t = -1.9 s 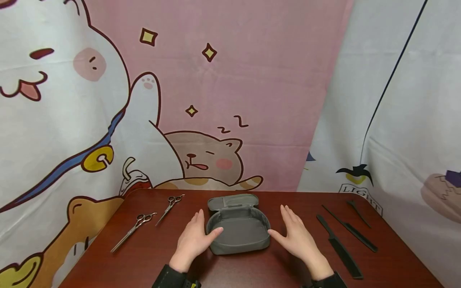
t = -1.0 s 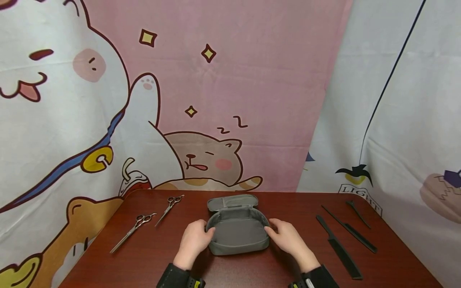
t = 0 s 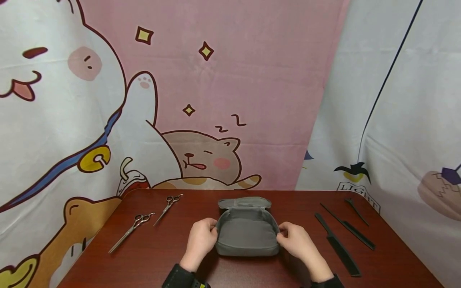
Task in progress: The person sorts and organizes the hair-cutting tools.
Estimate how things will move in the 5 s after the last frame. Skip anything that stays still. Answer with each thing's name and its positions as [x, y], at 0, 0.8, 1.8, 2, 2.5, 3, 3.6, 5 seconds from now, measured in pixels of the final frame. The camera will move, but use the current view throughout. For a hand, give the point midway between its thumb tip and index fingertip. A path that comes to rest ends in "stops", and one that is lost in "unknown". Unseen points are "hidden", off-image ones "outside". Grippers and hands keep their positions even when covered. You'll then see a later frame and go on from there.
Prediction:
right hand: [281, 235] [285, 241] [285, 238] [295, 232] [321, 228] [337, 237] [345, 252] [339, 246]

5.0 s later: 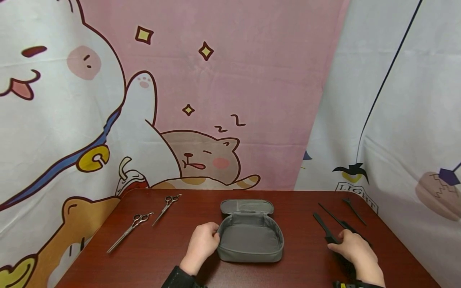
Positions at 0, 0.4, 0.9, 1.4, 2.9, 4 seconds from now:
left hand: [221, 234] [222, 232] [206, 220] [179, 212] [164, 216] [162, 216]
right hand: [338, 246] [326, 231] [308, 225] [296, 229] [269, 229] [262, 226]

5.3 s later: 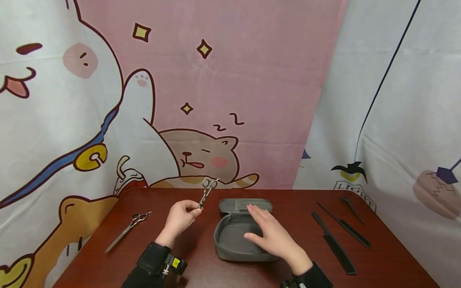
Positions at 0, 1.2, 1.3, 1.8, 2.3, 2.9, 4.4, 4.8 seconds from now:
small silver hair scissors: [202, 201] [239, 212] [239, 212] [243, 215] [245, 216] [245, 216] [246, 217] [243, 222]
left hand: [202, 212] [238, 224] [239, 225] [243, 228] [244, 230] [244, 232] [236, 212] [239, 214]

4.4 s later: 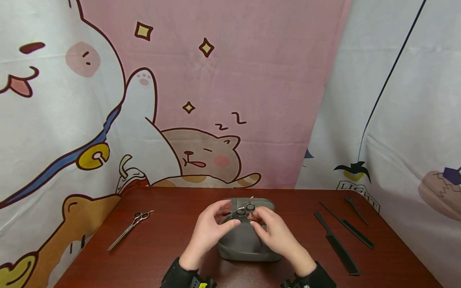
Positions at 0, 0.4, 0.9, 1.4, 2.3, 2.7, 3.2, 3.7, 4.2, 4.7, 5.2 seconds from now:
small silver hair scissors: [248, 217] [245, 222] [244, 226] [242, 229] [242, 225] [237, 220] [229, 213] [225, 211] stops
left hand: [238, 211] [241, 214] [243, 220] [242, 225] [236, 218] [226, 213] [216, 207] [210, 206] stops
right hand: [253, 224] [251, 228] [250, 232] [249, 234] [248, 225] [258, 214] [271, 207] [275, 202] [277, 201] [277, 204] [274, 209]

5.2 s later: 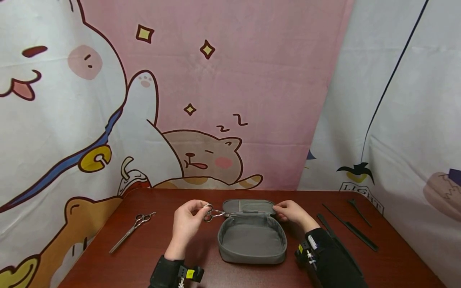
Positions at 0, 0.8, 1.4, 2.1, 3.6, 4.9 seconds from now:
small silver hair scissors: [226, 214] [224, 212] [216, 203] [211, 199] [218, 195] [229, 195]
left hand: [211, 208] [208, 207] [199, 202] [193, 200] [201, 196] [214, 194]
right hand: [276, 210] [278, 207] [278, 204] stops

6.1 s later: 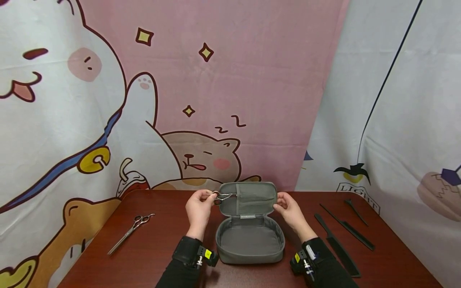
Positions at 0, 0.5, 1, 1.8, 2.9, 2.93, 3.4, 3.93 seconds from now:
left hand: [216, 195] [220, 195] [225, 195] [231, 194] [229, 194] [229, 194] [228, 197] [228, 204]

